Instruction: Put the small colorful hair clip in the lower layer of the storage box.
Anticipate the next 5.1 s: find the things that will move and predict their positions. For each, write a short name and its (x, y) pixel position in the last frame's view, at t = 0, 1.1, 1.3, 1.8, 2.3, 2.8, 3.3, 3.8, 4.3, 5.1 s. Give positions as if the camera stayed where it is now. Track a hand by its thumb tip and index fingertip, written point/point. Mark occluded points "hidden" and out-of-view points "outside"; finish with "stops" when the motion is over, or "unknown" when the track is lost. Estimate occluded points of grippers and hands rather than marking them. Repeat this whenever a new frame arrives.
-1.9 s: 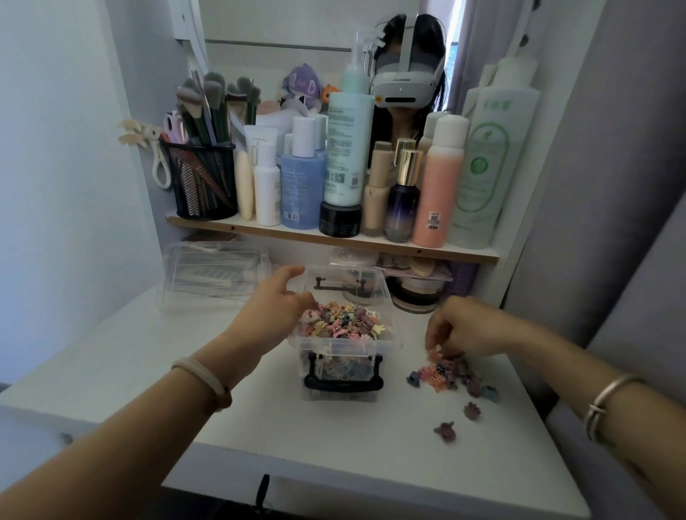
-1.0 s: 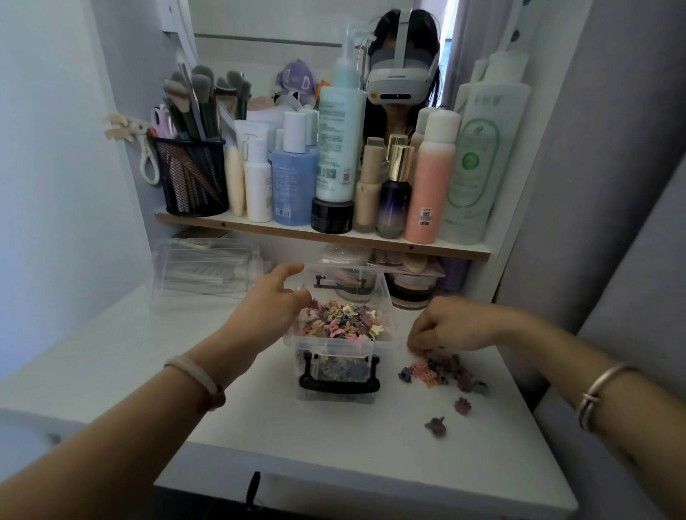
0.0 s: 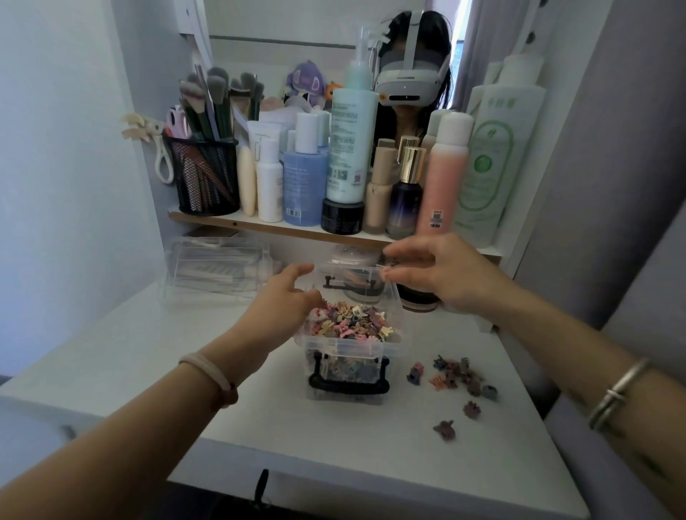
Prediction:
bunch of brownish hair clips: (459, 367) (459, 367) (459, 367) (459, 367) (459, 367) (451, 348) hidden hidden hidden hidden
small brown hair clips: hidden hidden hidden (446, 372) (446, 372) (446, 372) (446, 372) (435, 366) (414, 268) hidden
small orange hair clip: (437, 382) (437, 382) (437, 382) (437, 382) (437, 382) (437, 382) (437, 382) (437, 382) (437, 382) (428, 359)
right hand: (384, 271)/(377, 247) (438, 355)/(424, 347) (434, 365)/(418, 356) (397, 261)/(386, 240) (451, 366)/(436, 365) (436, 341)/(432, 351) (432, 323)/(419, 317) (416, 358)/(417, 359) (405, 268)/(401, 259) (420, 353)/(405, 345)

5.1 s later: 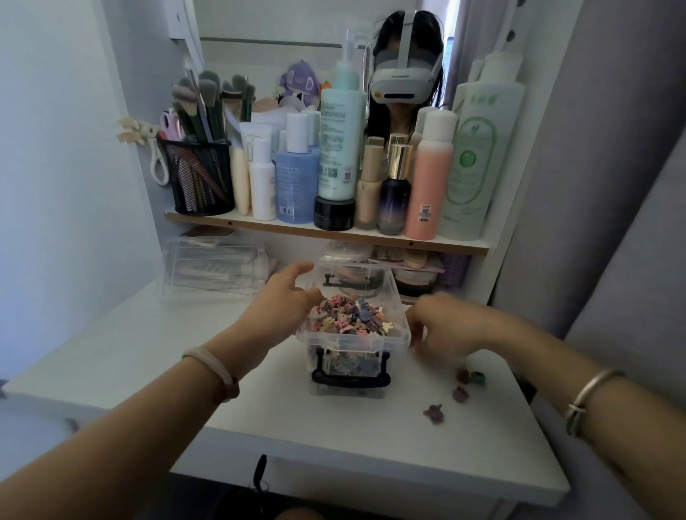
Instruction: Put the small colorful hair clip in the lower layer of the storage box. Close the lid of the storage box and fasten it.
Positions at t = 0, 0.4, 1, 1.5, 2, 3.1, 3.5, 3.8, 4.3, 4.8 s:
clear storage box with black latches: (350, 337) (350, 337) (350, 337) (350, 337) (350, 337) (292, 345) (232, 326) stops
clear plastic lid: (214, 268) (214, 268) (214, 268) (214, 268) (214, 268) (214, 268) (214, 268) (206, 256) (193, 253) (186, 237)
brown and teal hair clip pair: (469, 376) (469, 376) (420, 336) hidden hidden hidden hidden hidden hidden hidden
left hand: (320, 288)/(317, 258) (320, 288)/(317, 258) (321, 289)/(318, 258) (319, 290)/(316, 259) (313, 298)/(311, 265) (259, 306)/(265, 278) (204, 273)/(207, 259) (148, 251)/(145, 244) (150, 270)/(133, 257) (129, 253)/(124, 237)
right hand: (411, 343)/(397, 336) (424, 323)/(399, 297) (410, 342)/(400, 338) (444, 357)/(420, 338) (453, 387)/(420, 365) (302, 277)/(293, 277) (238, 250)/(232, 248) (220, 255)/(226, 241) (191, 239)/(203, 237) (232, 210)/(242, 196)

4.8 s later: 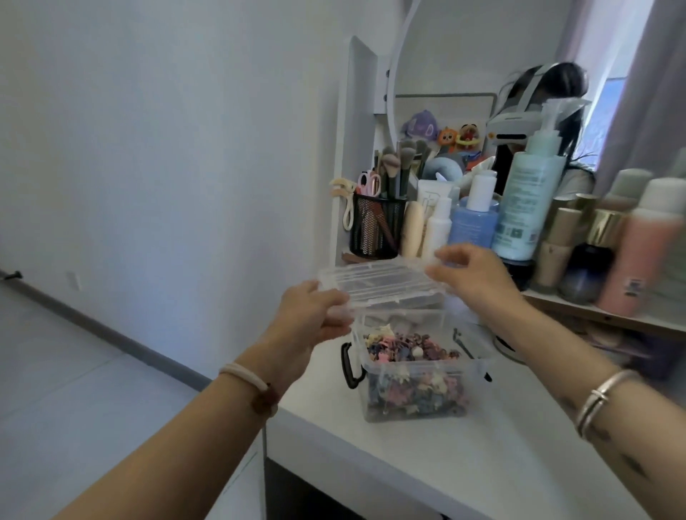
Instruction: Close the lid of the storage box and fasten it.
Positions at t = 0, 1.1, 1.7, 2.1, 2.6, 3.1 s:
clear storage box with black latches: (414, 371) (414, 371) (401, 371) (401, 372) (380, 366) (336, 324)
clear plastic lid: (384, 283) (408, 329) (404, 326) (403, 326) (386, 321) (342, 288)
left hand: (348, 293)/(335, 277) (354, 313)/(358, 308) (350, 312)/(341, 342) (352, 309)/(356, 334) (330, 303)/(321, 328) (303, 266)/(310, 277)
right hand: (423, 262)/(427, 250) (455, 319)/(459, 325) (456, 325)/(469, 352) (466, 323)/(475, 352) (439, 319)/(449, 343) (379, 286)/(386, 289)

